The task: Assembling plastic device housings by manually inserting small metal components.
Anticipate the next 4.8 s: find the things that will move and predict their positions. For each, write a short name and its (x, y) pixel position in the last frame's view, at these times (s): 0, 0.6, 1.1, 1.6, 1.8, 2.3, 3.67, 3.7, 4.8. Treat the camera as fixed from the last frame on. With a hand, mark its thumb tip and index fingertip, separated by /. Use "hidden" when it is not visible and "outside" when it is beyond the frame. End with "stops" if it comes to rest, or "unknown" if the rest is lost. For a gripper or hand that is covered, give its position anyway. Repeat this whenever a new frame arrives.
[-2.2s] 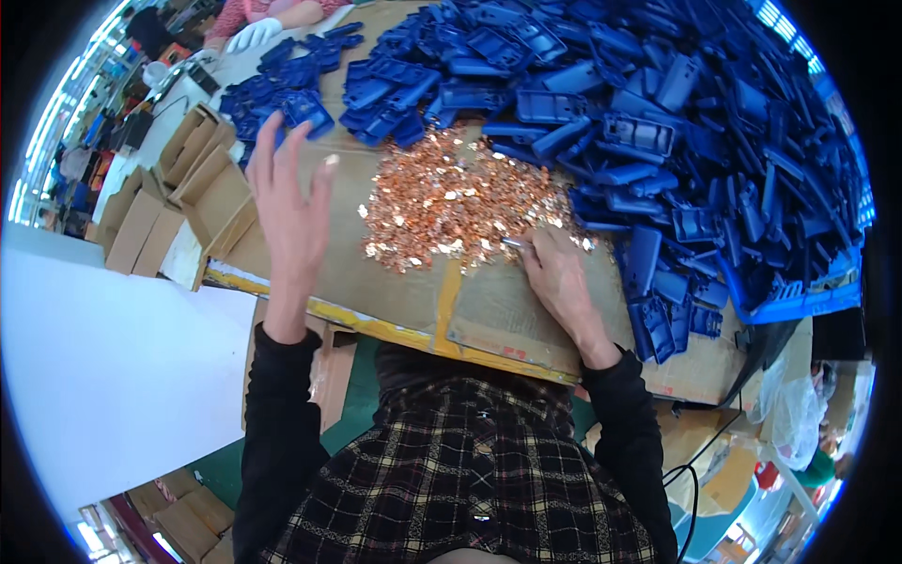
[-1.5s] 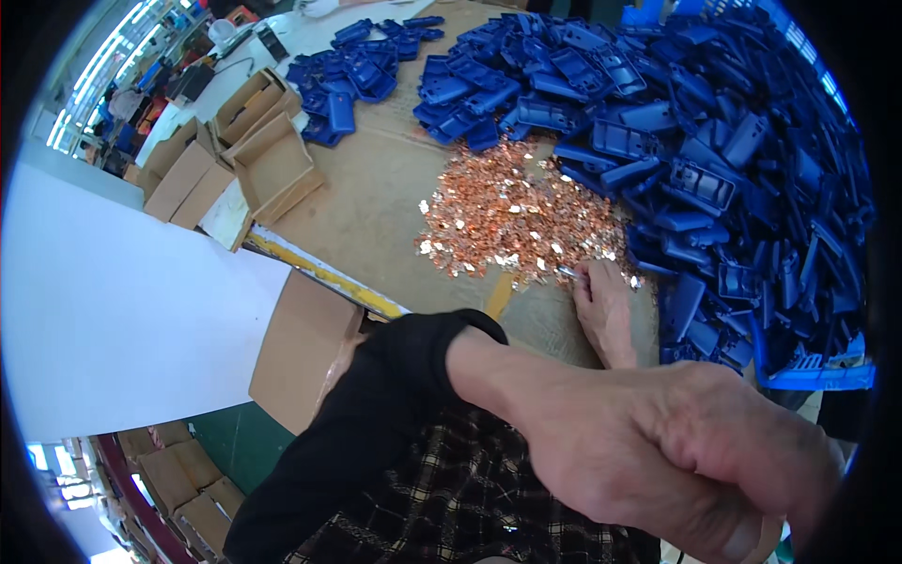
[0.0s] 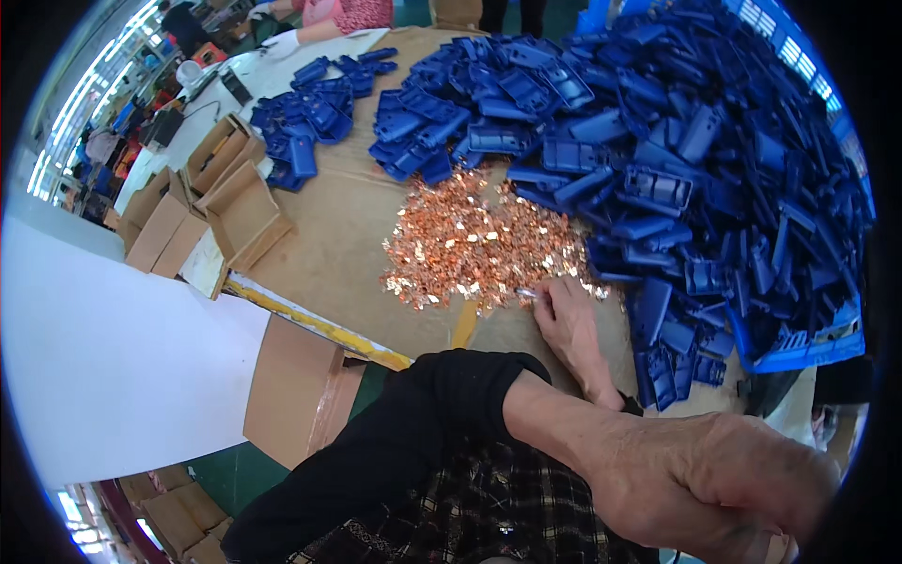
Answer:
thin metal hand tool: (530, 293) (525, 297) (525, 295) (539, 295) (541, 296) (569, 277) (535, 304) (538, 301) (585, 310)
blue plastic housing: (576, 155) (576, 155) (576, 155) (576, 165) (571, 168) (529, 324) (527, 347) stops
right hand: (540, 298)/(543, 292) (541, 301)/(543, 297) (543, 299)/(546, 293) (559, 302)/(559, 300) (562, 302)/(563, 302) (577, 293)/(581, 293) (543, 321)/(543, 314) (548, 314)/(546, 310) (562, 303)/(559, 335)

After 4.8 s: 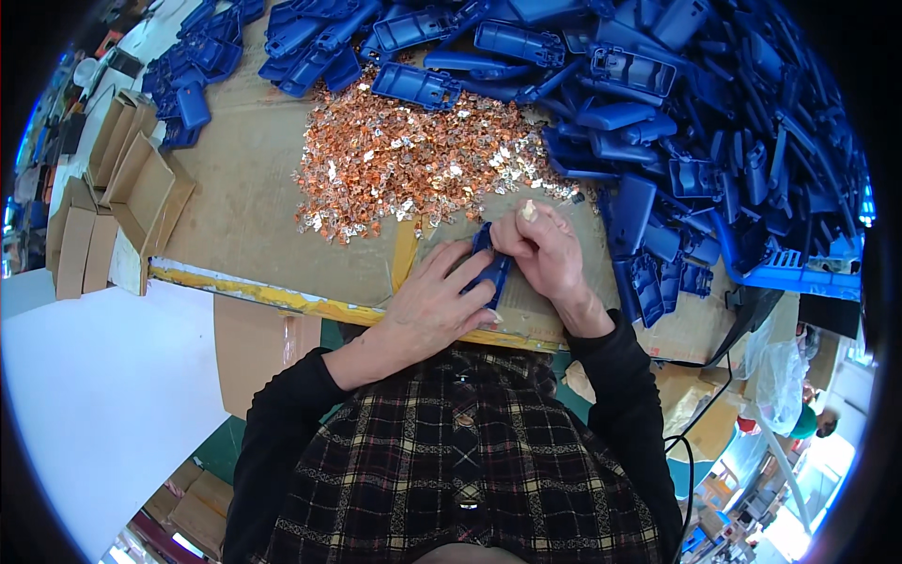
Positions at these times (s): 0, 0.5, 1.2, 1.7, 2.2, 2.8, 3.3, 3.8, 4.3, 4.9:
thin metal hand tool: (552, 214) (538, 233) (523, 252) (486, 197) (461, 197) (480, 198) (480, 220) (482, 220) (559, 207) (541, 248)
blue plastic housing: (486, 266) (486, 267) (486, 279) (424, 240) (226, 84) stops
blue plastic housing: (416, 86) (416, 86) (416, 86) (416, 86) (421, 89) (434, 223) (479, 277) stops
left hand: (487, 319)/(485, 288) (486, 319)/(484, 284) (487, 322)/(484, 285) (421, 289)/(408, 258) (390, 99)/(402, 87) (414, 247)/(407, 243) (470, 324)/(477, 281) (485, 320)/(481, 294) (485, 319)/(485, 291) (488, 324)/(488, 289)
right hand: (523, 208)/(523, 247) (496, 233)/(499, 262) (480, 245)/(493, 266) (487, 195)/(495, 201) (487, 200)/(489, 194) (503, 206)/(502, 199) (504, 236)/(506, 228) (498, 240)/(500, 220) (536, 209)/(524, 233) (494, 243)/(496, 272)

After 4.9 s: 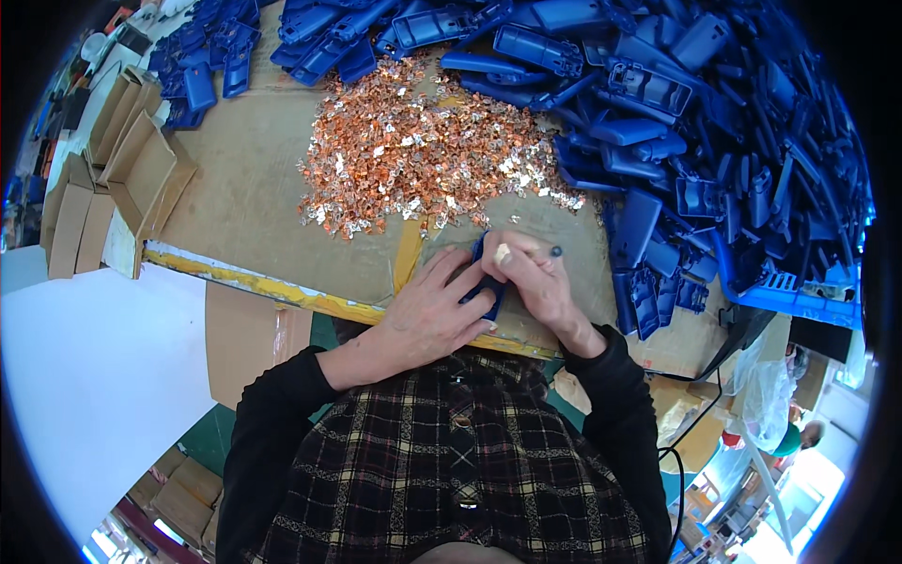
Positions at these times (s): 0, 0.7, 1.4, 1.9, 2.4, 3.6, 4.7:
thin metal hand tool: (544, 254) (551, 219) (558, 233) (567, 222) (574, 230) (469, 237) (500, 209)
blue plastic housing: (485, 279) (486, 276) (485, 278) (486, 272) (486, 274) (205, 74) hidden
blue plastic housing: (357, 62) (357, 62) (357, 62) (357, 62) (357, 62) (344, 44) (471, 276)
left hand: (486, 327)/(488, 292) (484, 317)/(488, 285) (486, 327)/(486, 292) (483, 324)/(483, 290) (486, 326)/(485, 293) (369, 69)/(362, 58) (463, 327)/(472, 304)
right hand: (498, 247)/(497, 275) (511, 209)/(507, 245) (513, 230)/(497, 260) (536, 212)/(520, 248) (529, 225)/(512, 258) (496, 231)/(493, 225) (521, 217)/(519, 213)

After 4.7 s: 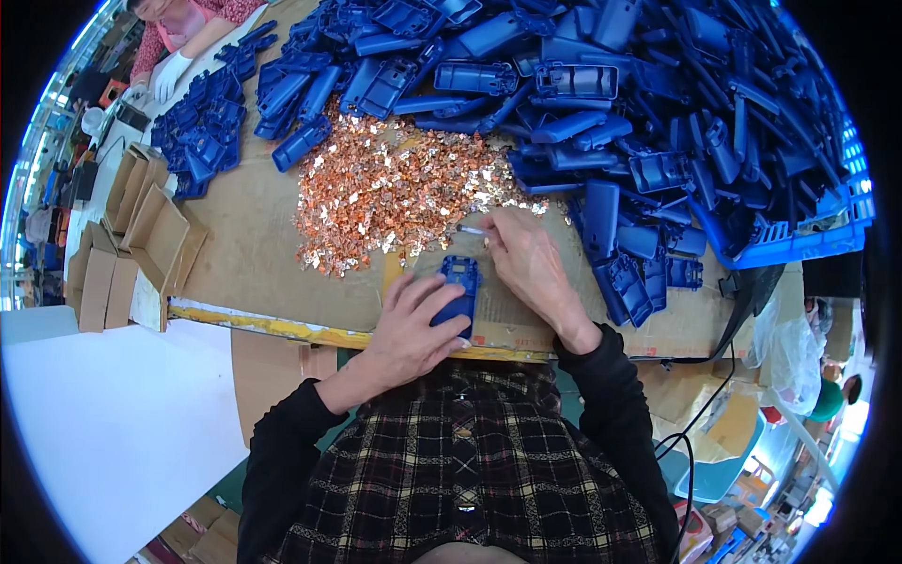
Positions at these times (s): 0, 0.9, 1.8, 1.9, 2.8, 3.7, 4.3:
thin metal hand tool: (475, 231) (484, 242) (460, 254) (467, 253) (462, 271) stops
right hand: (495, 235)/(493, 231) (490, 244)/(490, 232) (473, 253)/(472, 243) (478, 253)/(475, 245) (472, 269)/(474, 260) stops

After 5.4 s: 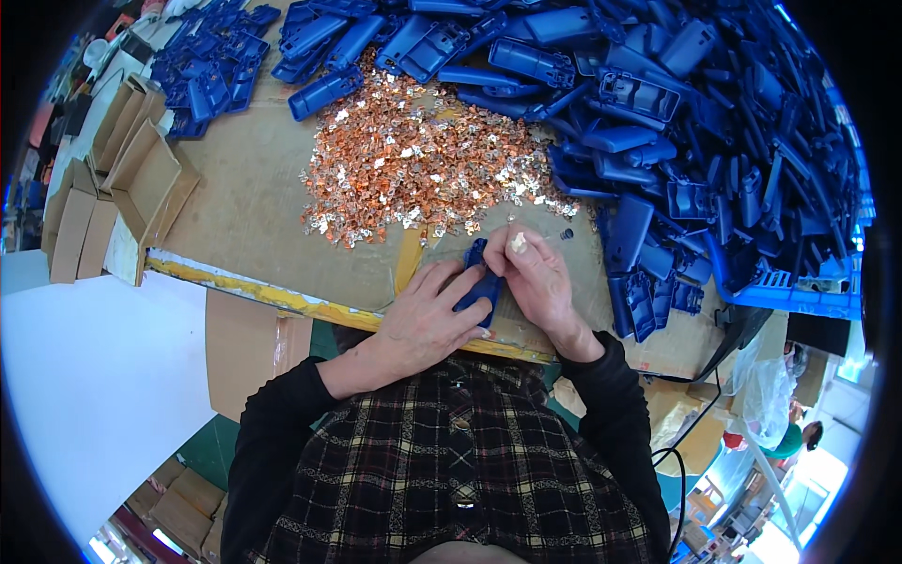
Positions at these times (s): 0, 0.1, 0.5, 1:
thin metal hand tool: (552, 240) (554, 241) (521, 278) (556, 236)
right hand: (514, 235)/(506, 266) (514, 239)/(506, 270) (485, 265)/(488, 286) (511, 234)/(504, 263)

